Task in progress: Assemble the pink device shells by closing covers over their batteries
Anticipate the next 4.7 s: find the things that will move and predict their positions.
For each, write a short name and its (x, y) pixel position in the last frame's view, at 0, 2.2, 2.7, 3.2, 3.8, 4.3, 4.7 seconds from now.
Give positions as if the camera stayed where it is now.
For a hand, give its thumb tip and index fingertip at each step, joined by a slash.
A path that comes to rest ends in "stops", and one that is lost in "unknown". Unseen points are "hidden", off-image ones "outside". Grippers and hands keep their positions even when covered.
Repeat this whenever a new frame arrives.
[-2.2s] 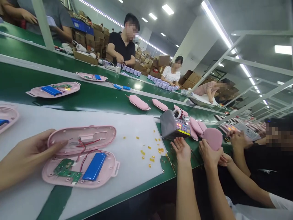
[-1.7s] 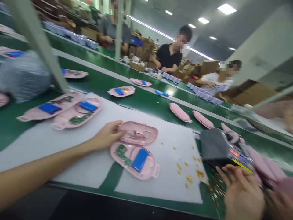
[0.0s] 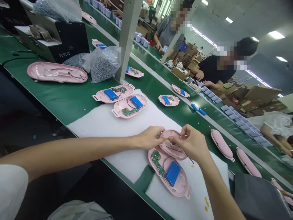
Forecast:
pink shell cover: (174, 145) (217, 137) stops
pink shell base with battery: (134, 72) hidden (174, 165) (171, 165) stops
pink shell cover: hidden hidden outside (183, 155) (177, 147) (175, 145) (173, 143)

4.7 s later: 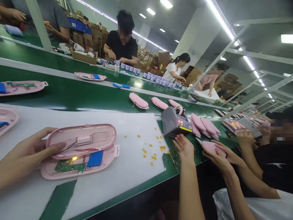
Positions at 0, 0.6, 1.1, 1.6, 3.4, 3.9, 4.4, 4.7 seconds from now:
pink shell cover: (90, 137) (85, 137) (90, 135) (92, 134) (128, 101) stops
pink shell base with battery: (21, 88) (21, 88) (21, 88) (21, 88) (21, 88) (21, 88) (93, 155) (102, 167)
pink shell cover: hidden hidden hidden hidden hidden outside (157, 170) (106, 152)
right hand: (183, 134)/(180, 137) (53, 137)/(60, 143) (54, 140)/(65, 141) (58, 136)/(74, 132) unknown

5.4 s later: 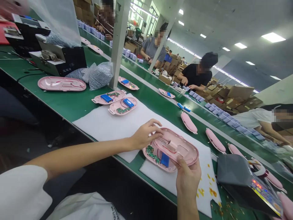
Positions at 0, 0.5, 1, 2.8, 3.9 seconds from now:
pink shell cover: (176, 147) (180, 148) (173, 145) (166, 144) (167, 144)
left hand: (161, 134)/(162, 135) (154, 133)/(156, 134) (160, 134)/(159, 124) (164, 138)/(160, 135) (156, 135)/(158, 136)
right hand: (179, 153)/(187, 145) (182, 154)/(191, 148) (175, 152)/(182, 146) (254, 188)/(250, 191) (158, 134)/(164, 138)

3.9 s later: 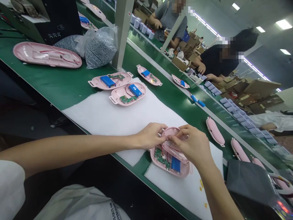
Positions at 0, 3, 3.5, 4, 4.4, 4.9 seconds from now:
pink shell cover: (175, 143) (207, 120) stops
pink shell base with battery: (149, 75) hidden (167, 159) stops
pink shell cover: hidden outside (184, 152) (185, 151) (180, 144) (181, 137)
right hand: (169, 135)/(178, 141) outside (205, 153)/(193, 145) (205, 150)/(196, 143) (184, 135)/(181, 130) (199, 149)/(198, 148)

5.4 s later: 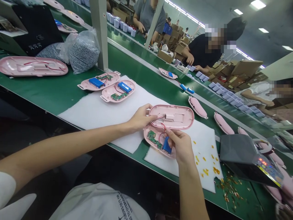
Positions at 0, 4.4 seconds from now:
pink shell cover: (171, 117) (154, 127)

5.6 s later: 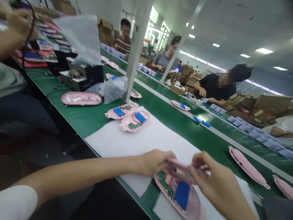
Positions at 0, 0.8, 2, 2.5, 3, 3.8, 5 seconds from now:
pink shell base with battery: (179, 194) hidden (211, 142) stops
pink shell cover: (183, 170) hidden (212, 138) stops
pink shell base with battery: (135, 120) hidden hidden (193, 199) (170, 191) (186, 202) (181, 200)
pink shell cover: hidden hidden hidden outside outside (214, 207) (185, 173)

